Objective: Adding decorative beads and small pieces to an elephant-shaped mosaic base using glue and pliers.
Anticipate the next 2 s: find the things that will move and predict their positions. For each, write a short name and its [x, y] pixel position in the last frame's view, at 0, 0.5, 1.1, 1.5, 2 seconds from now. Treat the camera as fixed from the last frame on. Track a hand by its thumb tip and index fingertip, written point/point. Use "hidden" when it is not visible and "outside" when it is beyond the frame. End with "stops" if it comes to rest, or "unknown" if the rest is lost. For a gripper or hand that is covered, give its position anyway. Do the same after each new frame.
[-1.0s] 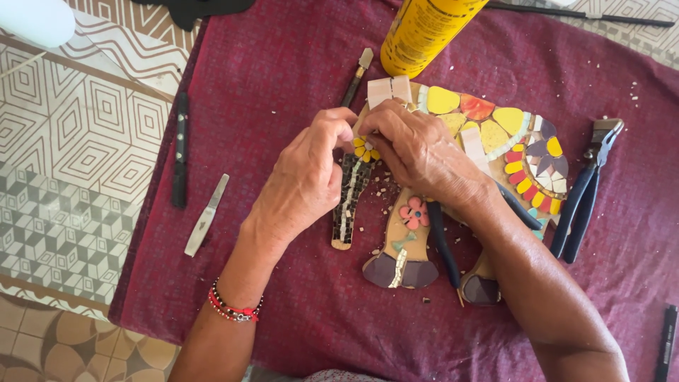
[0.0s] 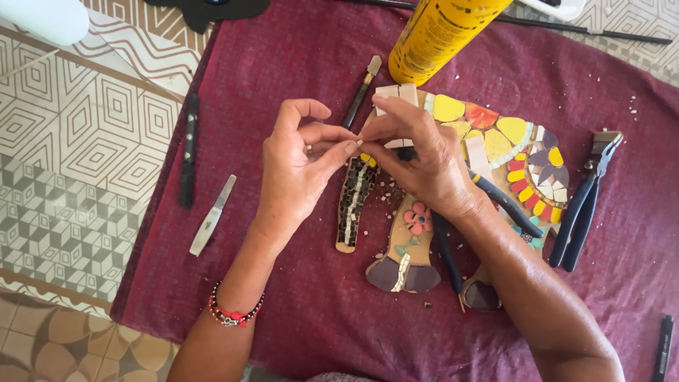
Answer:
left hand: [350, 145]/[329, 113] [355, 147]/[336, 124] [354, 144]/[331, 125] [347, 143]/[329, 120] [344, 145]/[329, 128]
right hand: [365, 148]/[374, 94] [366, 143]/[373, 114] [363, 144]/[364, 114] [363, 144]/[360, 139] [357, 143]/[361, 141]

